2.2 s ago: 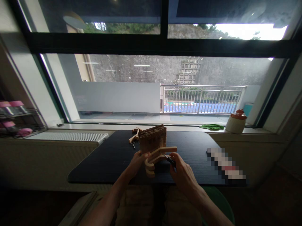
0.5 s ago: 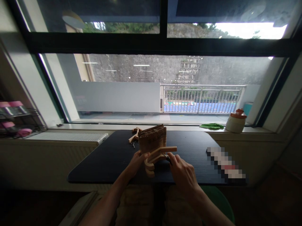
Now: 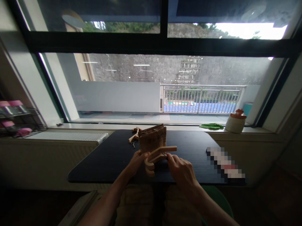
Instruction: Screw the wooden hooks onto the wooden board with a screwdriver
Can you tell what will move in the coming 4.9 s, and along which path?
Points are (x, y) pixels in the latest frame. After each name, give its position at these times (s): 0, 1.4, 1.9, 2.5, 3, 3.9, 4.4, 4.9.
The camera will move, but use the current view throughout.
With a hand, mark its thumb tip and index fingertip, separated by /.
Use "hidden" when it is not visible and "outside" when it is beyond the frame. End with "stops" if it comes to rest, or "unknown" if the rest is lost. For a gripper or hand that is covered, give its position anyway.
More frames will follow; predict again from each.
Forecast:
dark-handled screwdriver: (166, 156) (168, 157) (168, 158) (168, 159) (170, 161) (170, 160) (170, 162) (167, 158)
right hand: (173, 162)/(168, 155) (176, 161)/(172, 162) (170, 161)/(171, 163) (168, 161)/(164, 166) (176, 167)/(170, 158) (171, 164)/(169, 161) stops

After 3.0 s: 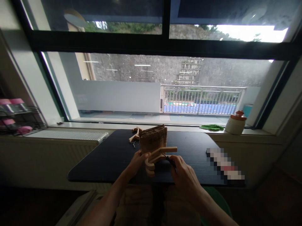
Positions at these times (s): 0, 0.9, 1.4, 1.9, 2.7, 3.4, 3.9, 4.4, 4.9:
dark-handled screwdriver: (171, 161) (170, 160) (171, 162) (167, 158) (168, 159) (166, 156) (170, 160) (168, 160) (171, 160)
right hand: (176, 168)/(170, 158) (171, 164)/(169, 161) (169, 165)/(168, 160) (171, 162)/(169, 161) (170, 157)/(168, 164) (174, 162)/(167, 156) (170, 162)/(169, 160) (170, 157)/(167, 163) (173, 164)/(169, 159)

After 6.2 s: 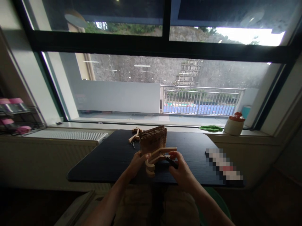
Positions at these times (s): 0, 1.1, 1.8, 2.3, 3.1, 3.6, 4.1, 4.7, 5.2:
right hand: (171, 165)/(169, 155) (174, 162)/(171, 159) (173, 165)/(172, 163) (172, 163)/(172, 170) (172, 163)/(171, 162) (173, 165)/(171, 158) (171, 162)/(171, 165) (166, 167)/(167, 158) (169, 165)/(166, 162)

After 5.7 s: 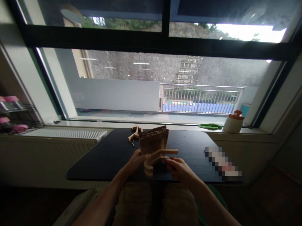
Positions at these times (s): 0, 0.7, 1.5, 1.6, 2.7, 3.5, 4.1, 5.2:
wooden board with two hooks: (154, 146) (156, 146) (156, 146) (156, 146) (154, 145) (150, 149) (144, 139) (149, 145)
dark-handled screwdriver: (167, 161) (167, 157) (172, 164) (174, 165) (171, 156) (175, 138) (169, 131) (170, 148)
left hand: (151, 155)/(154, 150) (156, 155)/(157, 151) (156, 154)/(158, 150) (156, 154)/(158, 150) (154, 151)/(156, 149) (147, 151)/(154, 153) (148, 150)/(151, 147) (150, 136)/(153, 136)
right hand: (167, 158)/(164, 163) (172, 163)/(166, 156) (170, 167)/(170, 154) (173, 169)/(170, 155) (170, 158)/(167, 154) (170, 140)/(169, 144) (165, 133)/(164, 133) (165, 151)/(165, 148)

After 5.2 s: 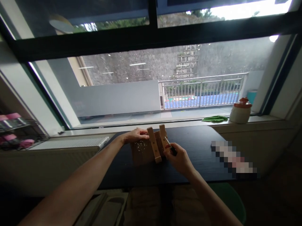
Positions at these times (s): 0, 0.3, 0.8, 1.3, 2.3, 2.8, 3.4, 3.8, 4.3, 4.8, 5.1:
wooden board with two hooks: (149, 148) (150, 150) (152, 152) (152, 153) stops
dark-handled screwdriver: (172, 149) (173, 154) (169, 160) (166, 160) (164, 155) (168, 156) (165, 160) stops
left hand: (150, 139)/(154, 138) (152, 142)/(154, 137) (156, 149)/(158, 137) (156, 149)/(157, 135) (158, 148)/(157, 139) stops
right hand: (167, 153)/(167, 149) (169, 157)/(168, 156) (170, 161)/(165, 152) (165, 160)/(161, 154) (164, 156)/(163, 155) (164, 157)/(163, 151) (166, 161)/(167, 160) (169, 155)/(169, 156) (170, 159)/(170, 160) (171, 158)/(168, 155) (170, 160)/(166, 158)

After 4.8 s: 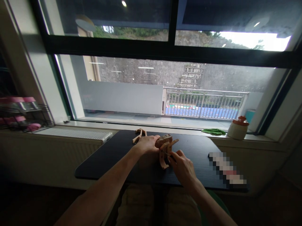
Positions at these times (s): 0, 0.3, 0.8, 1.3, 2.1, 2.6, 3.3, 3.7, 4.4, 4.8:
right hand: (172, 159)/(170, 156) (172, 160)/(168, 159) (172, 155)/(170, 158) (169, 161)/(167, 159) (168, 162)/(167, 153) (179, 168)/(172, 159) (175, 165)/(173, 164) (171, 163)/(174, 166) (171, 161)/(175, 166) (173, 162)/(173, 161)

